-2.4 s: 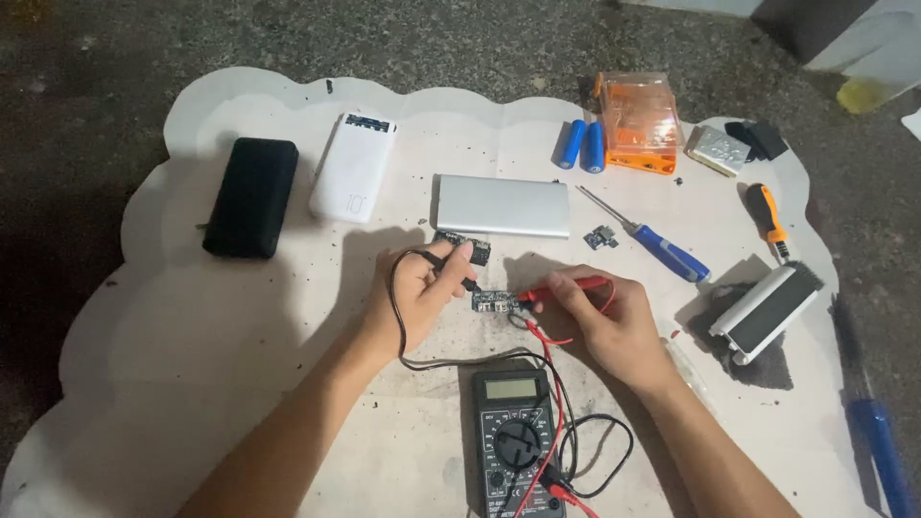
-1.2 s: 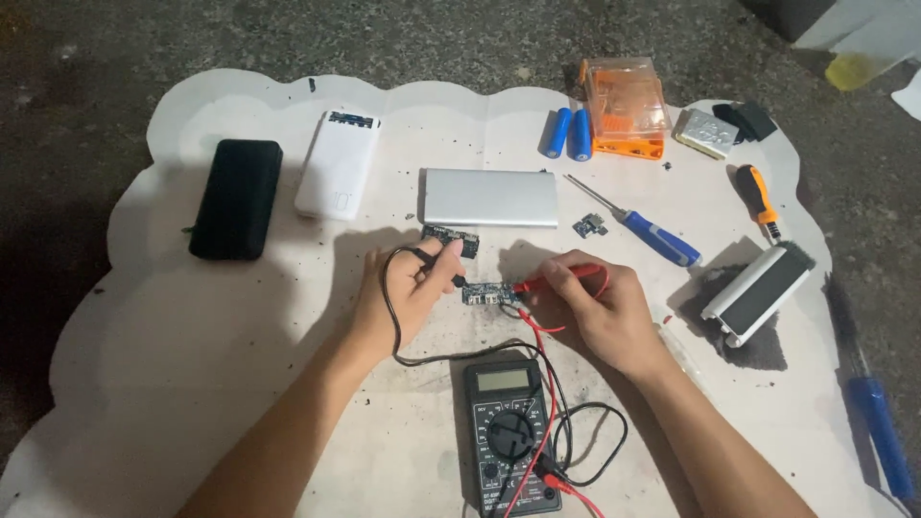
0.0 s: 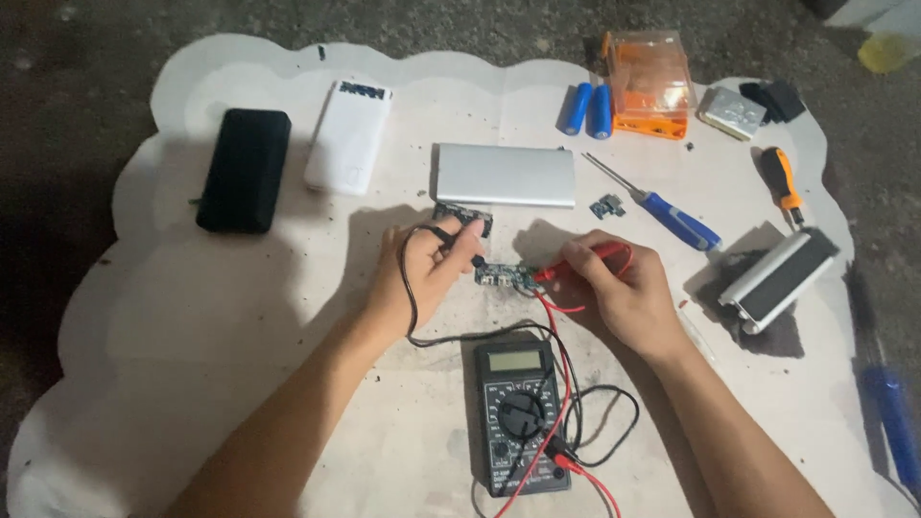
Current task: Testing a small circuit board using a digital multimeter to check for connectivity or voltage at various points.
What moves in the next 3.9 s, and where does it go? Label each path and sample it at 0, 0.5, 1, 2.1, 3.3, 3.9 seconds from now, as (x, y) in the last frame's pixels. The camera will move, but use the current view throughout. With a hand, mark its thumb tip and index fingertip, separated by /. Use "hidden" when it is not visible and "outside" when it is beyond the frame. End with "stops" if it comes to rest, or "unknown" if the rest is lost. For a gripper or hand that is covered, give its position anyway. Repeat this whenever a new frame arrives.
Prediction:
black multimeter probe: (459, 248) (438, 213) (482, 253) (463, 246) (444, 237) (445, 240)
red multimeter probe: (571, 263) (598, 218) (578, 251) (568, 257) stops
left hand: (481, 223)/(468, 263) (443, 184)/(459, 215) (505, 231)/(506, 258) (486, 225)/(482, 255) (462, 218)/(462, 247) (462, 224)/(463, 249)
right hand: (556, 246)/(549, 264) (598, 204)/(584, 221) (583, 229)/(573, 247) (557, 245)/(546, 257) stops

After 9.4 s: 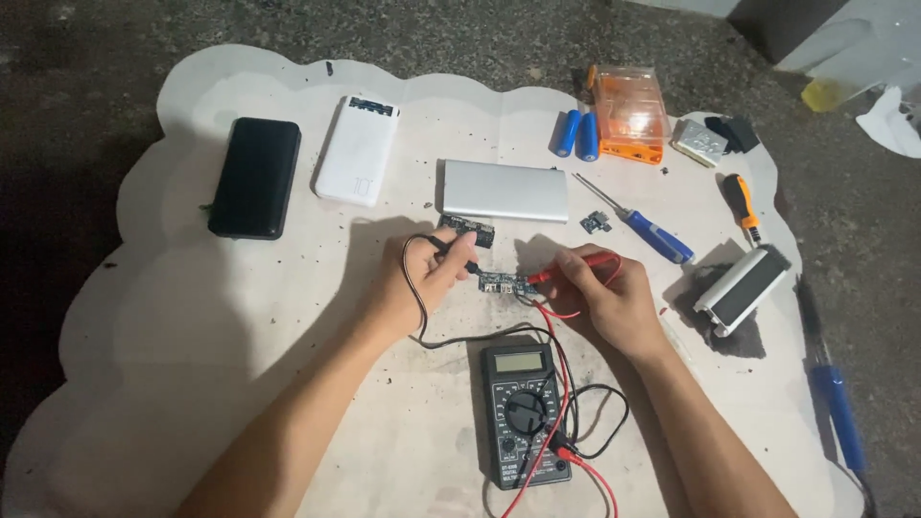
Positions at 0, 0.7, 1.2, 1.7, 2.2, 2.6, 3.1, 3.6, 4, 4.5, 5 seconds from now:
black multimeter probe: (456, 255) (462, 262) (462, 261) (467, 262) (479, 263) (476, 264) (476, 264) (477, 262) (468, 258) stops
left hand: (476, 238)/(467, 271) (480, 245)/(470, 278) (482, 241)/(476, 272) (482, 245)/(480, 265) (496, 250)/(492, 272) (493, 249)/(492, 268) (490, 250)/(489, 272) (490, 250)/(488, 271) (484, 239)/(487, 264) (478, 243)/(479, 267) (483, 248)/(483, 268)
right hand: (551, 259)/(544, 270) (553, 253)/(546, 266) (551, 257)/(545, 270) (553, 254)/(546, 268) (552, 260)/(541, 263) (547, 263)/(535, 267) (546, 264)/(536, 269) (546, 261)/(536, 264) (563, 252)/(549, 260) stops

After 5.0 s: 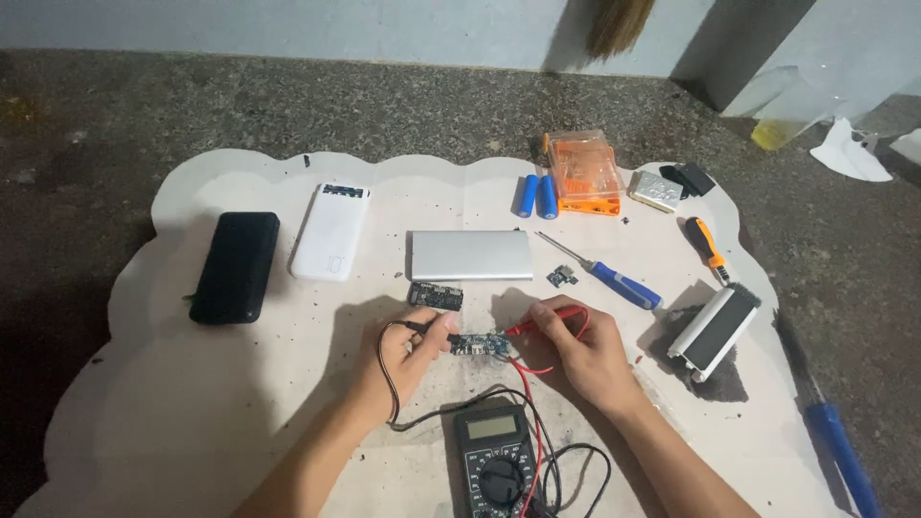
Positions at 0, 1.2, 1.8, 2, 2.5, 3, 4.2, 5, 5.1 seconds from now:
left hand: (448, 317)/(452, 336) (431, 311)/(440, 331) stops
right hand: (527, 309)/(519, 320) (533, 311)/(525, 322) (545, 313)/(536, 325) (542, 312)/(536, 325) (538, 315)/(528, 325) (538, 313)/(527, 324) (531, 315)/(521, 322) stops

